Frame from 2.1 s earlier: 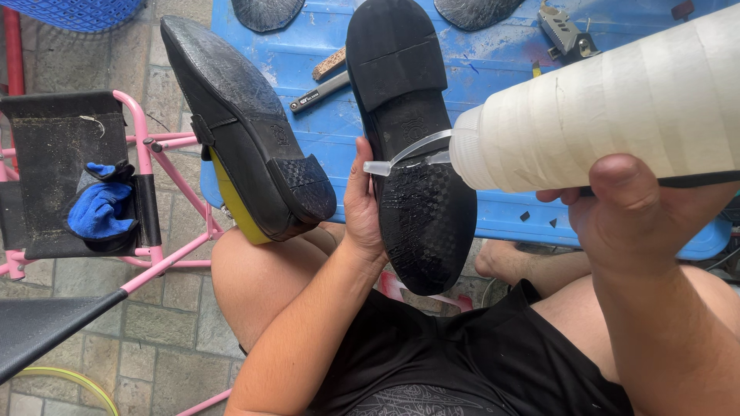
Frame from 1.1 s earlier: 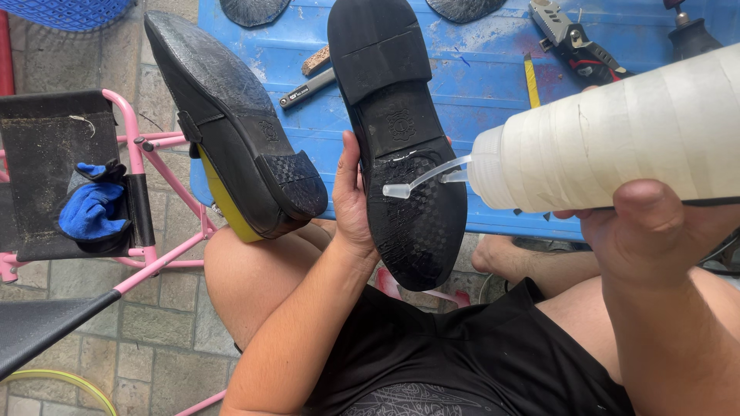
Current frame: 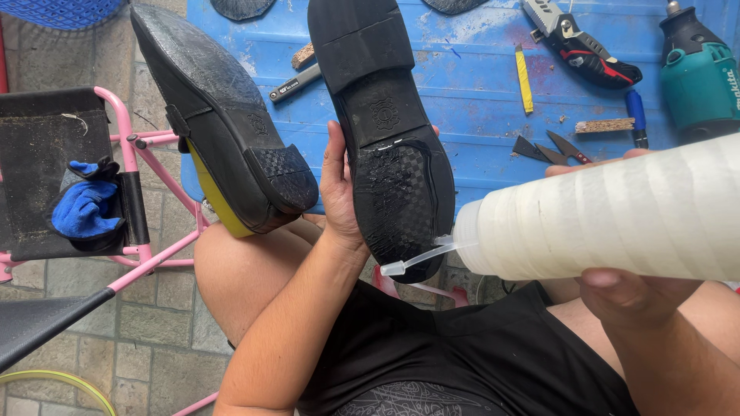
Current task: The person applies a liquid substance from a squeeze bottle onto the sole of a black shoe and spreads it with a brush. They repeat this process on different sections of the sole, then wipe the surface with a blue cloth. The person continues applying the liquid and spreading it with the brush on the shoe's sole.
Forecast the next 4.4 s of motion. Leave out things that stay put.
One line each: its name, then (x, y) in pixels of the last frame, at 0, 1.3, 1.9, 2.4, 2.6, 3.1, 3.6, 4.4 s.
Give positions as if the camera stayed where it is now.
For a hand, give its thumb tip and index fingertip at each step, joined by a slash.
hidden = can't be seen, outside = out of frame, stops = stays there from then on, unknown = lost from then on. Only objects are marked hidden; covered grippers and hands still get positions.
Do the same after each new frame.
white squeeze bottle: (619, 217) (557, 65) (530, 1) (521, 11) stops
small black plastic brush: hidden (521, 188) (507, 104) (505, 138) (552, 169) (576, 272) (505, 177) (480, 159)
left hand: (331, 122)/(410, 116) (330, 137)/(405, 129) (334, 138)/(395, 131) (339, 139)/(405, 133) (342, 137)/(409, 135) (345, 137)/(407, 134) (345, 139)/(409, 133) (344, 139)/(352, 89)
right hand: (594, 273)/(643, 171) (630, 42)/(527, 57) (561, 7)/(450, 57) (552, 47)/(469, 68) (601, 104)/(570, 123) (563, 277)/(577, 240) (487, 162)/(499, 150) (474, 148)/(493, 136)

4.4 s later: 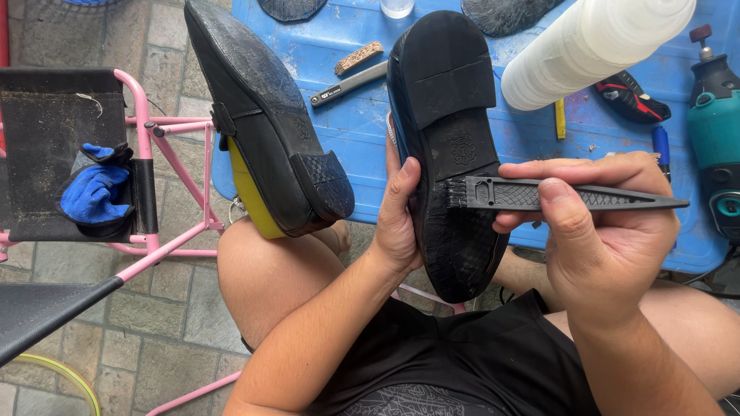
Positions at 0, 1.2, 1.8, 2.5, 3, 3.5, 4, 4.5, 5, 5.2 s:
small black plastic brush: (561, 195) (592, 192) (582, 180) (625, 178) (609, 167) (628, 173) (626, 163) (631, 171) (620, 171) (646, 181)
left hand: (413, 158)/(410, 106) (418, 160)/(424, 109) (415, 160)/(425, 113) (414, 160)/(427, 119) (412, 160)/(427, 122) (412, 159)/(432, 123) (411, 159)/(433, 125) (409, 158)/(438, 128) (404, 158)/(455, 148) (401, 157)/(456, 149)
right hand: (558, 185)/(576, 175) (595, 174)/(600, 172) (581, 164)/(590, 165) (614, 161)/(623, 155) (607, 148)/(617, 143) (632, 157)/(635, 152) (628, 140)/(628, 146) (633, 154)/(635, 152) (620, 148)/(626, 149) (657, 167)/(665, 155)

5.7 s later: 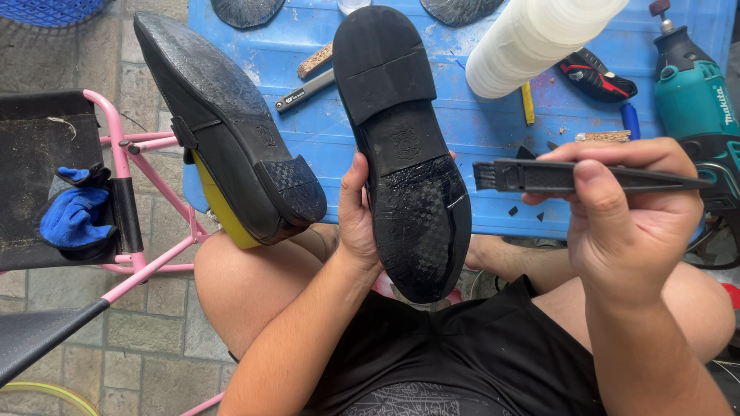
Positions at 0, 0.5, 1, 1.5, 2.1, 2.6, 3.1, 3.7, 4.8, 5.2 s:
black leather loafer: (402, 150) (401, 149) (406, 134) (414, 129) (406, 124) (387, 124) (401, 105) (384, 102) (374, 100) (399, 110)
small black plastic brush: (590, 178) (585, 212) (597, 206) (605, 218) (643, 222) (586, 235) (609, 222) (643, 236) (663, 233) (663, 237)
left hand: (355, 152)/(428, 141) (351, 155)/(429, 143) (361, 142)/(439, 126) (366, 139)/(447, 121) (360, 141)/(440, 116) (342, 140)/(423, 117) (349, 117)/(430, 111) (343, 124)/(418, 99) (329, 121)/(393, 101) (349, 119)/(418, 103)
right hand: (588, 169)/(591, 165) (585, 205)/(588, 200) (607, 199)/(607, 194) (613, 204)/(616, 202) (639, 216)/(643, 210) (593, 224)/(599, 221) (626, 214)/(626, 215) (650, 230)/(656, 221) (679, 232)/(681, 215) (681, 233)/(680, 221)

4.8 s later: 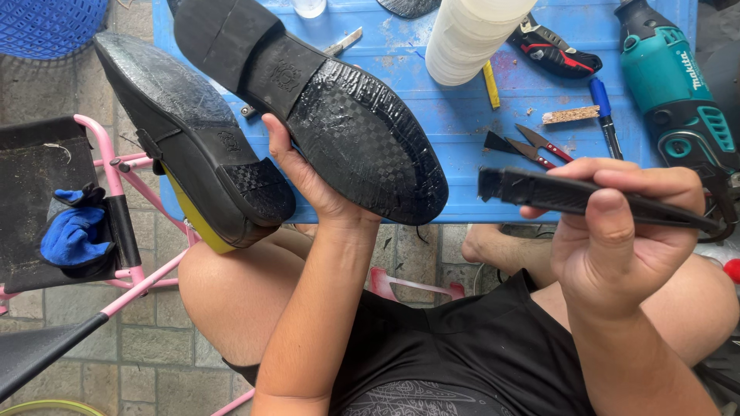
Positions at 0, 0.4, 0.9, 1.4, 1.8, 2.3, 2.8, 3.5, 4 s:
black leather loafer: (310, 95) (335, 102) (339, 100) (351, 101) (365, 115) (376, 137) (359, 120) (348, 125) (333, 122)
small black plastic brush: (595, 201) (594, 205) (596, 211) (574, 219) (550, 213) (555, 199) (522, 225) (571, 165) (455, 118)
left hand: (268, 119)/(329, 94) (285, 115)/(354, 94) (282, 112)/(347, 93) (301, 115)/(357, 98) (318, 122)/(369, 103) (325, 129)/(385, 118) (299, 121)/(327, 93) (297, 124)/(354, 121) (289, 133)/(351, 118)
right hand: (606, 198)/(613, 182) (606, 199)/(612, 188) (608, 227)/(614, 195) (553, 234)/(565, 200) (529, 226)/(542, 196) (574, 210)/(579, 175) (501, 239)/(515, 210) (598, 135)/(585, 136) (522, 18)/(413, 59)

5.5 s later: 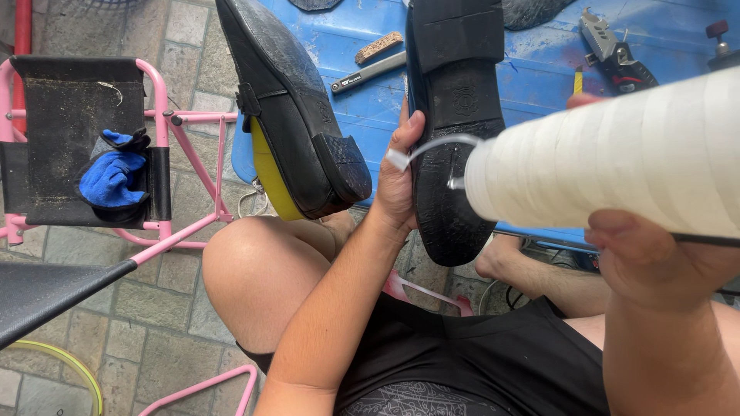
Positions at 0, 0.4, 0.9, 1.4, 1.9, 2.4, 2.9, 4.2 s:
black leather loafer: (456, 118) (460, 119) (457, 117) (459, 120) (462, 110) (464, 114) (451, 115) (464, 105)
white squeeze bottle: (630, 162) (646, 217) (675, 123) (666, 157) (648, 60) (631, 25) (607, 5) (591, 22)
small black plastic brush: (688, 239) (708, 285) (636, 194) (648, 225) (611, 159) (603, 111) (584, 90) (551, 199)
left hand: (418, 116)/(443, 86) (417, 116)/(443, 86) (419, 114)/(446, 85) (418, 115)/(443, 87) (405, 106)/(479, 113) (413, 111)/(483, 119) (402, 118)/(468, 114) (423, 116)/(413, 69)
right hand: (600, 216)/(633, 152) (610, 256)/(658, 180) (676, 162)/(674, 91) (692, 198)/(653, 139) (685, 59)/(612, 53) (652, 19)/(554, 36) outside/(527, 15) (528, 172)/(568, 161)

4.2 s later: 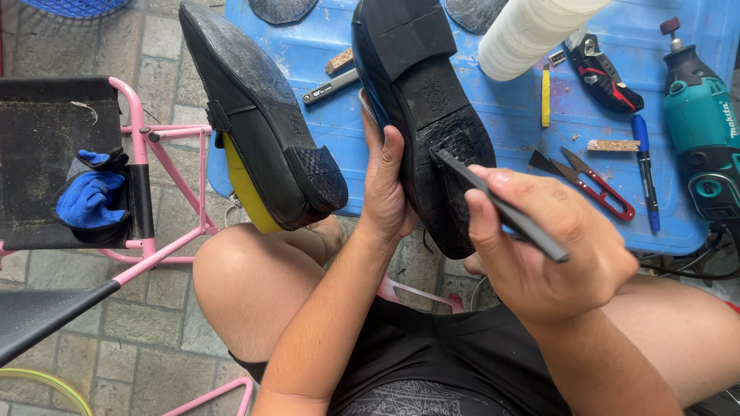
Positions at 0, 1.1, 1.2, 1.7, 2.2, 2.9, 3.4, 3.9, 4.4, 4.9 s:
small black plastic brush: (501, 205) (545, 212) (578, 235) (577, 195) (560, 220) (575, 241) (516, 209) (520, 239) (503, 277) (556, 253)
left hand: (385, 127)/(376, 80) (386, 125)/(397, 83) (382, 125)/(403, 86) (381, 124)/(420, 106) (380, 125)/(416, 100) (372, 126)/(438, 122) (381, 128)/(423, 104) (389, 129)/(389, 82) (390, 130)/(374, 83) (393, 133)/(378, 87)
right hand: (479, 180)/(513, 169) (538, 206)/(550, 187) (561, 232)/(570, 211) (537, 192)/(560, 170) (533, 216)/(544, 195) (540, 244)/(557, 214) (488, 197)/(517, 185) (484, 220)/(516, 214) (485, 253)/(515, 248) (542, 244)/(573, 241)

